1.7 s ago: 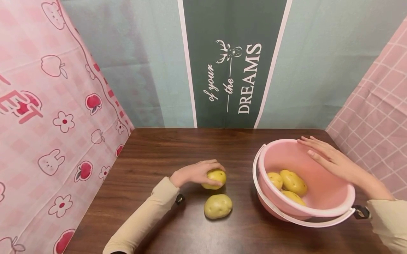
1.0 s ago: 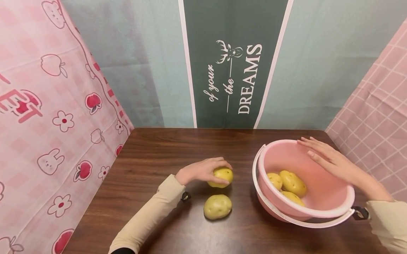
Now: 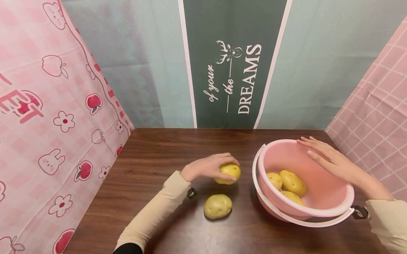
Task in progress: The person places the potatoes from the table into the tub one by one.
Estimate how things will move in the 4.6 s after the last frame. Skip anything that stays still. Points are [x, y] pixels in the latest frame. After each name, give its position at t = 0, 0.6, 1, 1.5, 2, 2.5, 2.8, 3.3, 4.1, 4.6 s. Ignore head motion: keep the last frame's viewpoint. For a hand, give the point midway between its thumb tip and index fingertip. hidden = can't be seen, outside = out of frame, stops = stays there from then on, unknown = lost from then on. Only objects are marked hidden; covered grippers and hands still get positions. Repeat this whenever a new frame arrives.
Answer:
yellow potato: [227, 174] [230, 170] [232, 168] [234, 166] [236, 165] [238, 163] [239, 161] [241, 159] [242, 156] [243, 155]
left hand: [241, 175] [244, 172] [245, 170] [248, 168] [251, 166] [253, 164] [254, 162] [256, 160] [256, 158] [257, 156]

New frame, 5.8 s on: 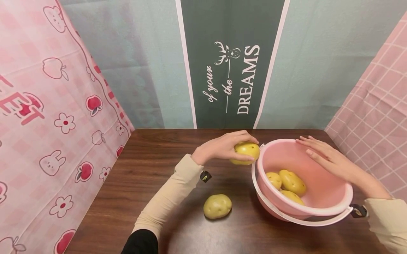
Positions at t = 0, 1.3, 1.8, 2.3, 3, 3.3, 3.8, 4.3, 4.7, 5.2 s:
yellow potato: [245, 154] hidden [250, 154] [253, 153] [258, 153] [262, 153] [266, 154] [271, 155] [274, 156] [280, 158]

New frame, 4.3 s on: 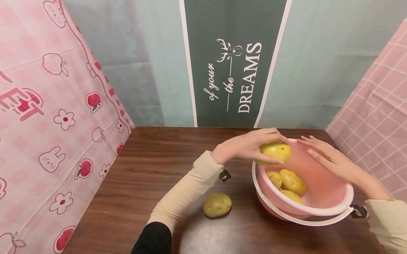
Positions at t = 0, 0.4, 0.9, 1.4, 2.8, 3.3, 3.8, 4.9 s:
yellow potato: [275, 153] [278, 154] [284, 156] [289, 157] [300, 160] [283, 189] stops
left hand: [292, 156] [296, 157] [301, 159] [306, 161] [316, 163] [316, 158] [296, 156] [283, 157]

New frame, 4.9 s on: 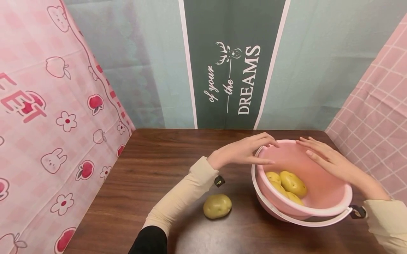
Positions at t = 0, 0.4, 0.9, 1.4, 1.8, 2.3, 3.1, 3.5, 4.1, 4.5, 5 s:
left hand: [282, 157] [278, 158] [273, 160] [270, 161] [267, 163] [263, 166] [256, 168] [254, 171] [250, 175] [246, 177] [243, 181]

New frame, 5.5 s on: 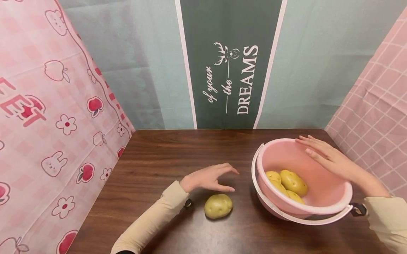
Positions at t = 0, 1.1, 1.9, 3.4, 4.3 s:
left hand: [241, 185] [237, 193] [233, 200] [233, 209] [234, 209]

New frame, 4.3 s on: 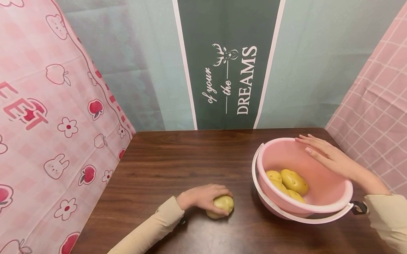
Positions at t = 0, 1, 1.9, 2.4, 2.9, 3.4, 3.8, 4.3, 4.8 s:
greenish-yellow potato: [220, 206] [223, 200] [226, 196] [227, 194] [228, 191] [229, 189] [229, 186] [231, 183] [233, 182]
left hand: [234, 209] [237, 203] [240, 199] [241, 197] [243, 194] [244, 191] [244, 187] [245, 185] [247, 183]

